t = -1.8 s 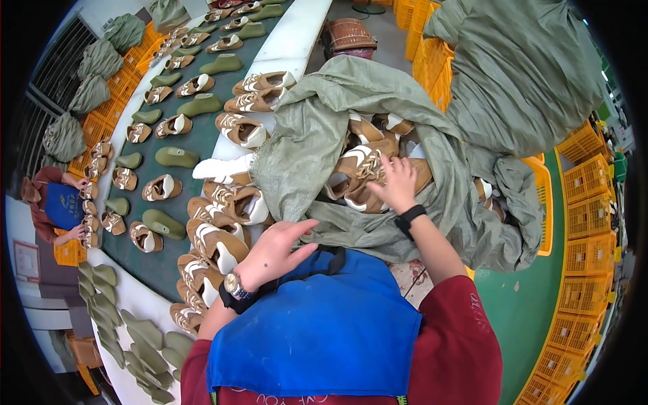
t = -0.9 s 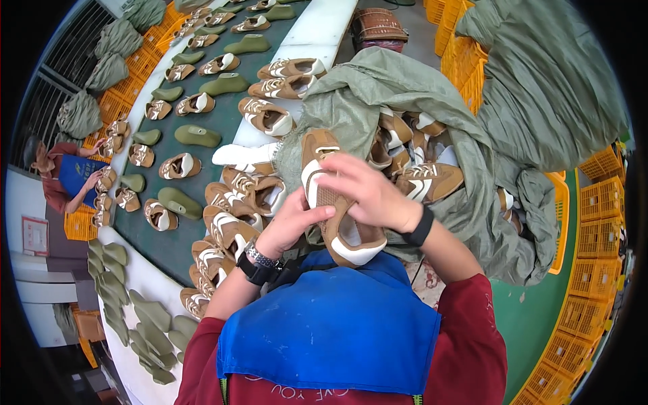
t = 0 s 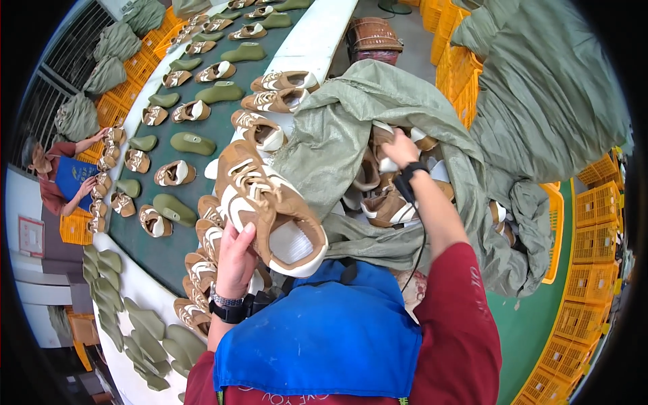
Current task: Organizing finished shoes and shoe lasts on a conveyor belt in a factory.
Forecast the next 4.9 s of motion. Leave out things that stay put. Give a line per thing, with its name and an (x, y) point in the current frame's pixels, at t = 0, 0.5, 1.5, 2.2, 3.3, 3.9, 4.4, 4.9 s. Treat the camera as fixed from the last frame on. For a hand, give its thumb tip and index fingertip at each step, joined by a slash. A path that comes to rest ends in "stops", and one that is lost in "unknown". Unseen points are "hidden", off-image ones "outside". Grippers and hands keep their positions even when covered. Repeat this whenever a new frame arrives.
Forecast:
brown and white sneaker: (267, 208) (279, 203) (270, 217) (308, 221) hidden hidden hidden hidden
brown and white sneaker: (385, 147) (413, 178) (342, 206) stops
brown and white sneaker: hidden hidden (362, 159) (276, 206) (216, 231) (220, 237) (233, 229) (241, 222)
gray-green woven sack: (380, 160) (380, 160) (380, 160) (380, 160) (367, 164) (365, 165) (375, 157) (366, 155)
left hand: (250, 225)/(248, 201) (256, 216)/(255, 192) (254, 238)/(245, 211) (287, 238)/(268, 211) (213, 254)/(199, 236) (218, 260)/(203, 241) (230, 251)/(216, 231) (237, 245)/(224, 222)
right hand: (388, 149)/(391, 132) (434, 199)/(420, 191) (365, 187)/(368, 180) (304, 297)/(298, 281) (386, 105)/(387, 100) (371, 122)/(379, 125) (424, 101)/(424, 90) (418, 114)/(416, 105)

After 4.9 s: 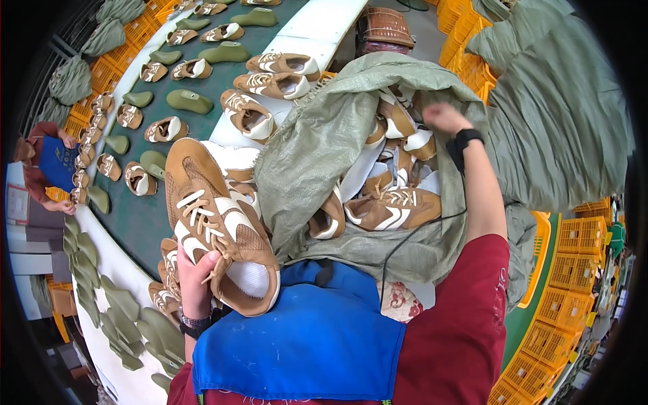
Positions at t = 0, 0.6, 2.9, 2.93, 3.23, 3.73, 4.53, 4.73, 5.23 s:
brown and white sneaker: hidden hidden (97, 293) (97, 291) (95, 309) stops
brown and white sneaker: hidden (429, 161) (79, 300) (79, 296) (77, 324) stops
brown and white sneaker: hidden hidden (167, 276) (167, 276) (167, 276) (167, 276) (167, 276) (167, 276) (155, 267)
green shoe last: hidden hidden (184, 320) (184, 320) (184, 320) (171, 320) (129, 231) (149, 213) (134, 220)
left hand: (213, 253)/(201, 222) (214, 254)/(201, 224) (103, 293)/(90, 287) (104, 293)/(93, 287) (129, 328)/(118, 319) (177, 348)/(162, 346) (185, 352)/(166, 349) (188, 355)/(169, 351) (180, 353)/(161, 348)
right hand: (423, 122)/(422, 111) (429, 209)/(439, 192) (186, 324)/(181, 316) (185, 324)/(180, 315) (175, 323)/(167, 317) (187, 353)/(180, 342) (131, 237)/(129, 230) (169, 218)/(163, 217) (180, 269)/(168, 253)

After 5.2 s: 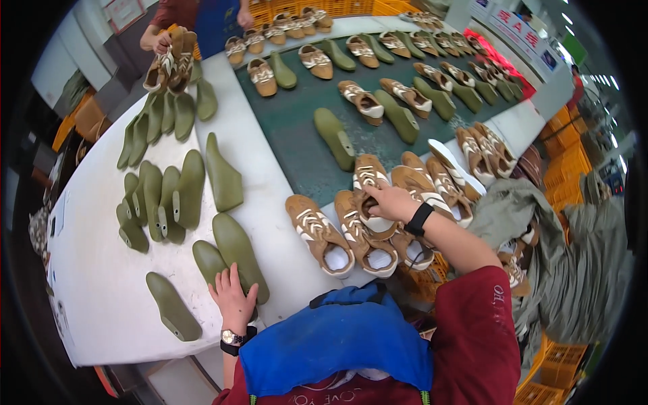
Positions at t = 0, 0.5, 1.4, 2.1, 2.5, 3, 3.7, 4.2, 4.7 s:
brown and white sneaker: (374, 192) (404, 176) (478, 210) (481, 217) (470, 215) (457, 224) (361, 187) (307, 118) (336, 119)
left hand: (255, 287)/(232, 264) (364, 249)/(371, 235) (421, 222)/(428, 207) (418, 224)/(437, 211) (407, 232)/(422, 234) (406, 213)/(416, 202) (317, 223)/(305, 197) (257, 277)/(240, 260) (327, 255)/(311, 229)
right hand: (372, 213)/(366, 190) (394, 175)/(396, 161) (445, 240)/(456, 221) (452, 232)/(454, 227) (457, 219)/(472, 198) (436, 220)/(445, 195) (386, 204)/(376, 186) (341, 137)/(325, 127) (412, 274)/(394, 264)

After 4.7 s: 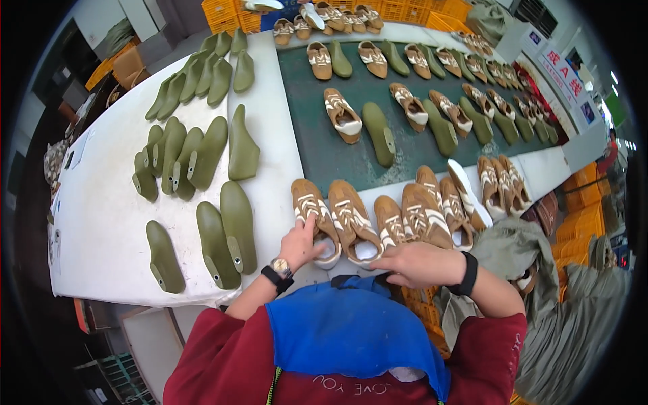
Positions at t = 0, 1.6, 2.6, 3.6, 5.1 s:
brown and white sneaker: (315, 221) (357, 223) (478, 210) (479, 263) (346, 207)
green shoe last: (238, 226) (238, 226) (238, 227) (321, 146) (330, 139)
left hand: (320, 245)/(311, 217) (333, 242)/(352, 231) (247, 253)/(223, 234) (329, 165)/(314, 147) (343, 236)/(329, 208)
right hand: (392, 282)/(377, 267) (378, 237)/(372, 224) (484, 235)/(501, 213) (488, 276)/(505, 260) (446, 257)/(451, 236)

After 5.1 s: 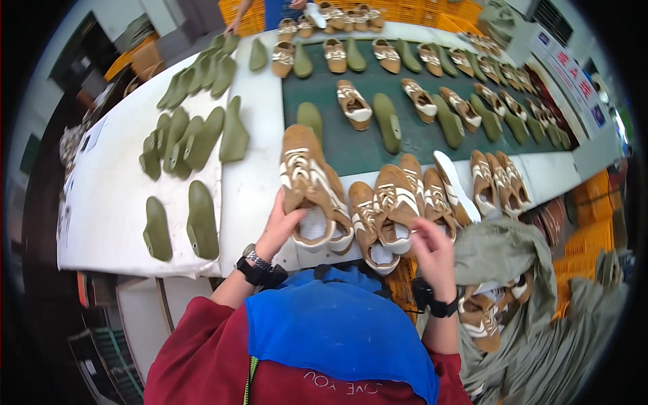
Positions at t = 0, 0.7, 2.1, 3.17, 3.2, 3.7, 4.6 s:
brown and white sneaker: (307, 184) (282, 198) (277, 201) (283, 102) (279, 101) (292, 102) (292, 102)
green shoe last: (201, 220) (201, 220) (260, 210) (258, 205) stops
green shoe last: (234, 134) (234, 134) (234, 134) (234, 134) (234, 134) (236, 127) (228, 210)
left hand: (302, 211)/(294, 186) (278, 211)/(263, 194) (267, 232)/(256, 207) (262, 231)/(259, 211) (259, 227)/(257, 208) (248, 155)/(239, 129) (227, 227)/(220, 203)
right hand: (408, 241)/(415, 219) (301, 269)/(293, 238) (281, 248)/(285, 237) (290, 124)/(285, 114) (285, 126)/(280, 118) (275, 267)/(271, 252) (242, 230)/(264, 203)

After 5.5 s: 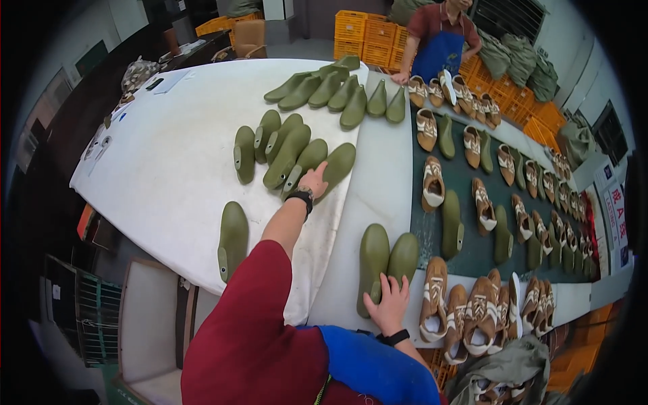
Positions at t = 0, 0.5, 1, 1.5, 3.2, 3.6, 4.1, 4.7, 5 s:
green shoe last: (332, 170) (345, 250) (345, 266) stops
green shoe last: (305, 168) (305, 168) (307, 180) (318, 242) stops
green shoe last: (233, 240) (233, 240) (233, 240) (233, 240) (263, 245) stops
green shoe last: (283, 136) (283, 136) (283, 136) (283, 136) (283, 136) (283, 136) (281, 138) (365, 178) (372, 179)
green shoe last: (266, 135) (266, 135) (266, 135) (266, 135) (266, 135) (266, 135) (265, 127) (347, 155) (342, 162)
left hand: (322, 184)/(323, 163) (339, 250)/(334, 230) (301, 200)/(290, 176) (293, 207)/(287, 188) (266, 266)/(253, 245) (262, 166)/(254, 146) (274, 146)/(261, 147) (354, 184)/(339, 180) (317, 162)/(309, 142)

